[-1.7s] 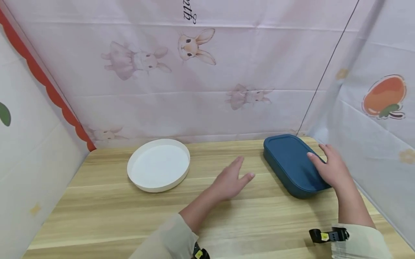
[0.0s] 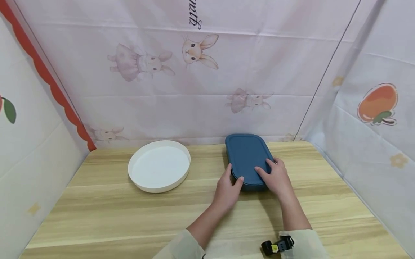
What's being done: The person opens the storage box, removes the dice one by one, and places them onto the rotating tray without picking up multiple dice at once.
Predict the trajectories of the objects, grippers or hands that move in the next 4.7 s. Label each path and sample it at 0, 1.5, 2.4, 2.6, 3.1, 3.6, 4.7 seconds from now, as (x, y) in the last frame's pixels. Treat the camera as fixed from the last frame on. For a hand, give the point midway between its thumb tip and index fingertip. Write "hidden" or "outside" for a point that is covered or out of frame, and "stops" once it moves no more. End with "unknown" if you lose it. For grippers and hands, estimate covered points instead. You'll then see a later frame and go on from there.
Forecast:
blue storage box: (249, 168) (238, 163) stops
blue box lid: (250, 159) (239, 156) (239, 156) (239, 155) (239, 155) (240, 155) (271, 139)
left hand: (233, 168) (216, 167) (216, 167) (216, 167) (215, 167) (215, 167) (231, 178)
right hand: (259, 162) (222, 180) (222, 179) (222, 179) (222, 178) (223, 176) (289, 143)

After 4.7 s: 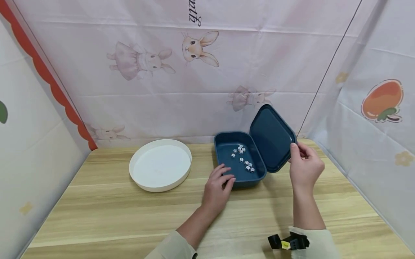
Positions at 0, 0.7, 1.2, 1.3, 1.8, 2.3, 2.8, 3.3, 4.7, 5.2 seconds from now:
blue box lid: (272, 138) (289, 142) (286, 153) (285, 155) (280, 162) stops
left hand: (232, 177) (231, 177) (232, 177) (231, 177) (231, 176) (231, 176) (213, 172) (149, 176) (146, 179) (144, 179)
right hand: (291, 142) (310, 149) (309, 163) (308, 167) (306, 178) (306, 178) (307, 176) (307, 177) (257, 153) (238, 159)

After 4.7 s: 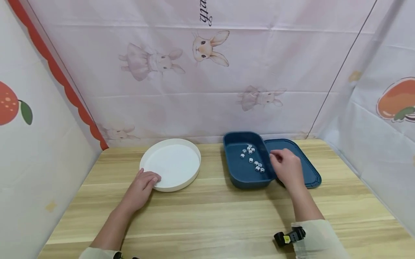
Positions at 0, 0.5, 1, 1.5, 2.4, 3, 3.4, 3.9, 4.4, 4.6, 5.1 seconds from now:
white die: (251, 160) (251, 160) (247, 164) (247, 163) (235, 148) (197, 156) (175, 168) (169, 178) (174, 180) (176, 181) (180, 183)
right hand: (267, 154) (247, 160) (244, 163) (246, 165) (231, 150) (192, 157) (172, 169) (166, 178) (166, 179) (168, 176) (192, 159)

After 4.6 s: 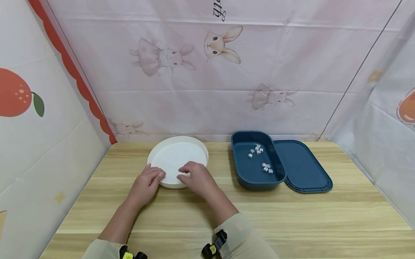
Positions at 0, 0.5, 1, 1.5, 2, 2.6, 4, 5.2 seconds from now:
white die: (266, 169) (266, 169) hidden hidden hidden hidden (249, 159) (197, 165)
right hand: (176, 173) (200, 157) (245, 157) (256, 167) (253, 172) (251, 174) (243, 159) (192, 166)

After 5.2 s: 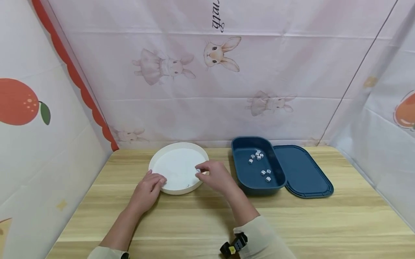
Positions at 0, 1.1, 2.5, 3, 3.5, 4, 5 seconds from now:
white die: (198, 170) (192, 180) (194, 182) stops
right hand: (193, 171) (185, 180) (202, 165) (224, 156) (250, 160) (250, 170) (243, 173)

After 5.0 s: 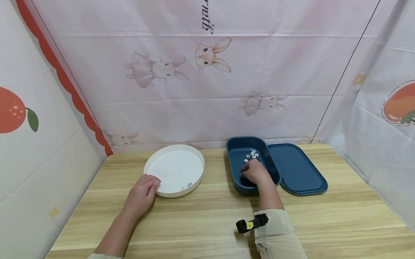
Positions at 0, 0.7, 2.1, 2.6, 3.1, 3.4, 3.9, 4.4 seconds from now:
white die: hidden (240, 166) (199, 165) (189, 175) (187, 177) (187, 178) (162, 190) (162, 190)
right hand: (238, 173) (236, 166) (195, 166) (184, 176) stops

